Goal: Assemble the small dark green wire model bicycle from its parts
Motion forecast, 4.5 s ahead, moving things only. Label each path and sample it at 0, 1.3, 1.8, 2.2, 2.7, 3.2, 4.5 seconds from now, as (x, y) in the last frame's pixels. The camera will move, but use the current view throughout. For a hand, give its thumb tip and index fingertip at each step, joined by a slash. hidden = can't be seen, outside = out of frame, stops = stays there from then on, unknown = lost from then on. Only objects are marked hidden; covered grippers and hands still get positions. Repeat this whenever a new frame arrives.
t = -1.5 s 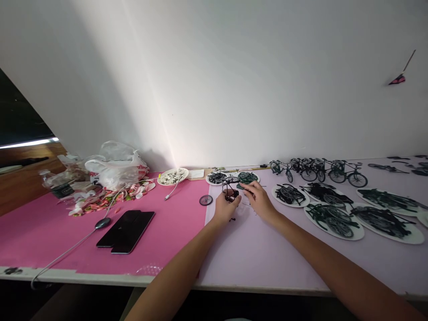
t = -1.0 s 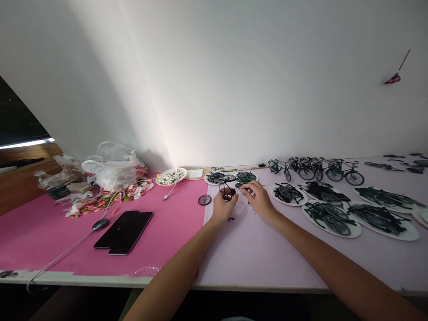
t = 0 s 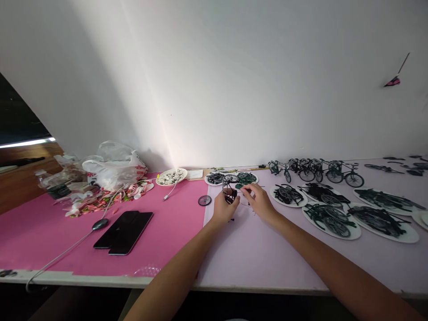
right hand: (243, 190)/(241, 192) (243, 193)/(243, 193) (242, 192)/(244, 197) stops

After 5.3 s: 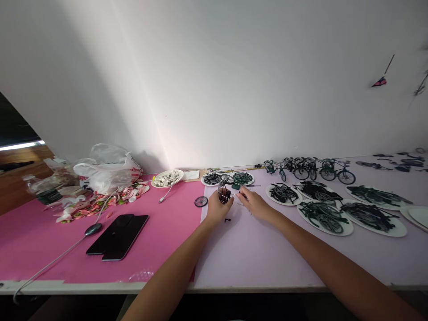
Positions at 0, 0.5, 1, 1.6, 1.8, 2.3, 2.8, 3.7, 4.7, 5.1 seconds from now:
left hand: (233, 198)/(228, 196) (233, 198)/(228, 197) (234, 195)/(228, 193) (227, 188)/(228, 192) (230, 189)/(229, 191) (229, 190)/(228, 191) (231, 192)/(229, 194) (229, 191)/(228, 189) (233, 192)/(231, 193) (232, 194)/(231, 190)

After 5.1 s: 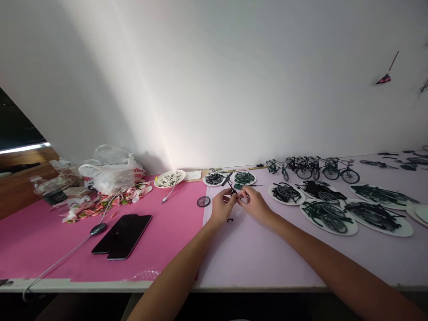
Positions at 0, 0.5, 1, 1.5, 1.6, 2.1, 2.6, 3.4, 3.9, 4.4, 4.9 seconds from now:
small black pedal crank piece: (230, 220) (230, 220) (230, 218) (240, 192) (240, 192) (239, 193) hidden hidden hidden hidden hidden
right hand: (238, 199)/(247, 199) (233, 219)/(242, 210) (235, 217)/(241, 211) (239, 191)/(250, 193) (240, 190)/(251, 192) (240, 191)/(252, 192) (240, 193)/(252, 192) (240, 190)/(252, 191) (246, 196)/(255, 194) (257, 205)/(259, 199) (256, 208)/(258, 200)

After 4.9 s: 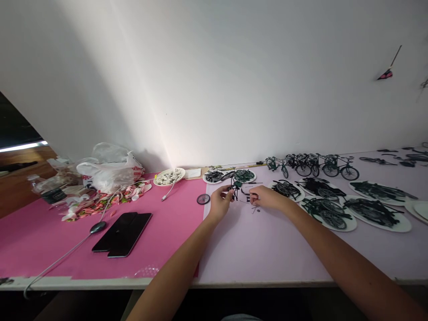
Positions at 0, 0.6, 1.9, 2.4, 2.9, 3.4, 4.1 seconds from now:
right hand: (256, 205)/(258, 197) (257, 202)/(259, 196) (256, 202)/(255, 199) (254, 202)/(253, 200) (244, 192)/(252, 191) (237, 194)/(250, 195) (236, 194)/(251, 190)

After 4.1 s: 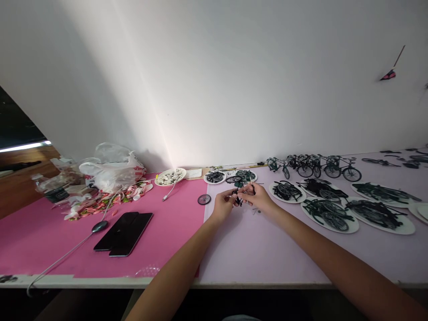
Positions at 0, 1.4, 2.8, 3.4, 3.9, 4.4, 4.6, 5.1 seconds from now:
thin black mini screwdriver: (253, 189) hidden (246, 193) stops
left hand: (240, 193)/(240, 191) (236, 191)/(235, 189) (236, 191)/(236, 190) (230, 192)/(232, 187) (231, 191)/(232, 188) (234, 193)/(234, 188) stops
right hand: (237, 194)/(251, 191) (242, 187)/(243, 191) (240, 193)/(239, 193) stops

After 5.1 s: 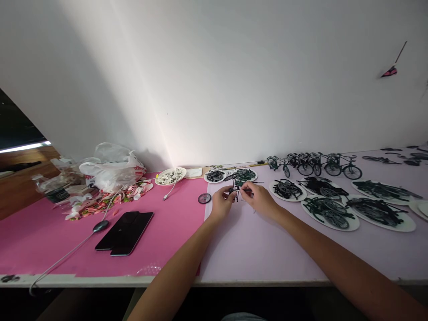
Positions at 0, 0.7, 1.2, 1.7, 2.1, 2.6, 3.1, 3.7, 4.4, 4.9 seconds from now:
thin black mini screwdriver: (247, 191) (247, 191) (247, 190) (247, 190) hidden hidden hidden (255, 184) (257, 181) hidden
left hand: (236, 192)/(234, 187) (238, 192)/(235, 187) (236, 192)/(234, 187) (235, 192)/(233, 187) (235, 192)/(234, 188) (234, 193)/(234, 188) (237, 190)/(233, 186) (241, 193)/(240, 187) (245, 200)/(244, 190) (242, 198)/(240, 189)
right hand: (241, 192)/(242, 193) (241, 190)/(244, 195) (241, 190)/(244, 195) (241, 190)/(246, 195) (241, 190)/(244, 193) (241, 188)/(248, 197) (243, 185)/(249, 194) (244, 183)/(254, 187) (247, 180)/(256, 185) (248, 187)/(249, 183)

